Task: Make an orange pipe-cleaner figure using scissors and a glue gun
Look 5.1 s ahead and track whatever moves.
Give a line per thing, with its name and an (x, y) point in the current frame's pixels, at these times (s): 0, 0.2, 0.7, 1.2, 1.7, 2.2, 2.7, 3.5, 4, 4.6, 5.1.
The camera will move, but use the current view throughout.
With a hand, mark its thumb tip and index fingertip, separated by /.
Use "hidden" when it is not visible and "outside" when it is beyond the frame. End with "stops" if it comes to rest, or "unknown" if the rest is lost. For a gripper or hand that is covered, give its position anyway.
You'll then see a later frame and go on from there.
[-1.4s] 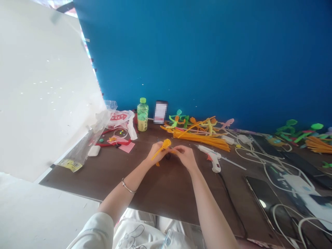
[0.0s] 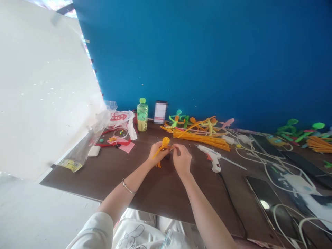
right hand: (176, 147)/(172, 146) (174, 147)/(172, 146) (173, 147)/(172, 146) (173, 145)/(173, 145) (169, 149)/(169, 144) (169, 150)/(167, 150) (171, 149)/(170, 151) (168, 151)/(167, 152) (171, 151)/(170, 154) (169, 152)/(168, 153) (166, 154)/(166, 153)

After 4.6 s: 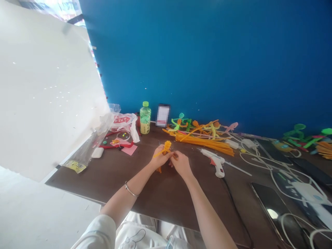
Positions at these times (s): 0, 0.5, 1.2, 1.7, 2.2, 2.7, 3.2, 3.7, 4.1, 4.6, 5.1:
orange pipe-cleaner figure: (165, 151) (165, 151) (166, 151) (164, 150) (162, 149) (160, 148) (166, 147) (168, 149) (162, 143) (169, 147) (157, 139)
left hand: (173, 152)/(171, 153) (173, 154)/(172, 154) (174, 154)/(173, 152) (172, 152)/(171, 151) (171, 150)/(169, 150) (168, 146)/(166, 147) (168, 146)/(168, 146) (170, 146)/(169, 152) (162, 141)/(164, 139) (168, 146)/(170, 146) (157, 138)/(157, 138)
right hand: (171, 155)/(171, 157) (169, 158)/(168, 157) (170, 159)/(169, 157) (172, 155)/(173, 152) (171, 152)/(175, 149) (181, 147)/(179, 145) (181, 146)/(178, 147) (177, 148)/(177, 147) (186, 145)/(183, 145) (178, 147)/(176, 148) (187, 137)/(181, 137)

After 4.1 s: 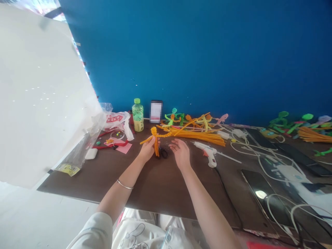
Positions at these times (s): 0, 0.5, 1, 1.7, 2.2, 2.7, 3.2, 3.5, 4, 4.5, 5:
orange pipe-cleaner figure: (155, 139) (162, 142) (150, 135) (152, 136) (155, 137) (157, 138) (159, 140) (160, 142) (166, 151) (159, 143) (159, 141)
long orange pipe cleaner: (192, 121) (192, 121) (191, 120) (187, 123) (184, 143) (189, 148) (187, 148) (185, 139) (189, 125) (183, 142) (187, 150)
left hand: (155, 136)/(157, 135) (161, 142)/(163, 141) (150, 134)/(151, 134) (152, 135)/(153, 135) (155, 138)/(156, 137) (156, 137)/(159, 141) (157, 138)/(159, 142) (158, 140)/(159, 144) (166, 151)/(167, 152) (163, 141)/(162, 144) (159, 140)/(158, 142)
right hand: (179, 139)/(176, 139) (171, 142)/(169, 142) (180, 132)/(175, 132) (179, 117)/(171, 115) (160, 135)/(159, 138) (161, 136)/(160, 138) (164, 138)/(162, 140) (168, 138)/(168, 140) (169, 142)/(171, 144) (163, 137)/(164, 140) (163, 141)/(159, 143)

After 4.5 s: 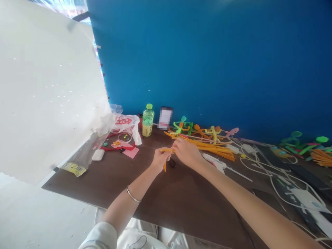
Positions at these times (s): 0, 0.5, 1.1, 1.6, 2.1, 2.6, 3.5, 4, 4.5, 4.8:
orange pipe-cleaner figure: (170, 151) (170, 150) (171, 148) (173, 153) (175, 155) (173, 153) (180, 166) (175, 156) stops
long orange pipe cleaner: (196, 155) (201, 163) (202, 174) (197, 174) (203, 177) (214, 158) (208, 166) (213, 168) (217, 170) (216, 166)
left hand: (174, 151)/(172, 153) (170, 149)/(169, 151) (167, 147)/(170, 147) (168, 147)/(166, 140) (174, 153)/(172, 150) (173, 154)/(171, 149) (182, 169)/(182, 161) (177, 156)/(174, 153) (174, 155)/(173, 151) (172, 155)/(174, 150)
right hand: (175, 146)/(174, 150) (174, 150)/(170, 152) (172, 153)/(171, 149) (175, 153)/(173, 157) (176, 156)/(174, 158) (180, 157)/(176, 158) (184, 162)/(184, 167) (180, 155)/(179, 159) (182, 159)/(181, 163) (183, 157)/(180, 158)

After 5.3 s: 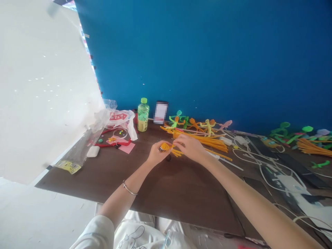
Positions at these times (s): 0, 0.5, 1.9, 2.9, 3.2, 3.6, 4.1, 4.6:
long orange pipe cleaner: (207, 150) (208, 156) (207, 158) (203, 163) (201, 164) (201, 158) (203, 156) hidden
right hand: (176, 141)/(173, 144) (176, 145)/(175, 145) (174, 147)/(171, 149) (174, 145)/(174, 147) (171, 146)/(170, 150) (173, 148)/(170, 150) (174, 146)/(171, 149) (176, 143)/(175, 146)

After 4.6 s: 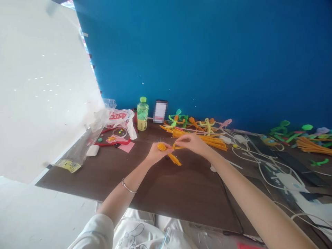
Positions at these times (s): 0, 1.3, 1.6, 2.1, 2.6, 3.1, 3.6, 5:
orange pipe-cleaner figure: (167, 150) (166, 148) (163, 147) stops
long orange pipe cleaner: hidden (202, 153) (199, 151) (184, 138) (189, 161) (189, 160) (191, 159) (181, 154)
left hand: (173, 150)/(171, 149) (170, 147)/(169, 146) (167, 145)/(166, 145) (171, 148)/(164, 143) (168, 144)/(161, 141) (167, 143)/(161, 142) (167, 144)/(165, 142) (170, 145)/(160, 144)
right hand: (175, 142)/(175, 144) (175, 144)/(173, 147) (173, 143)/(171, 145) (174, 138)/(174, 141) (171, 145)/(169, 146) stops

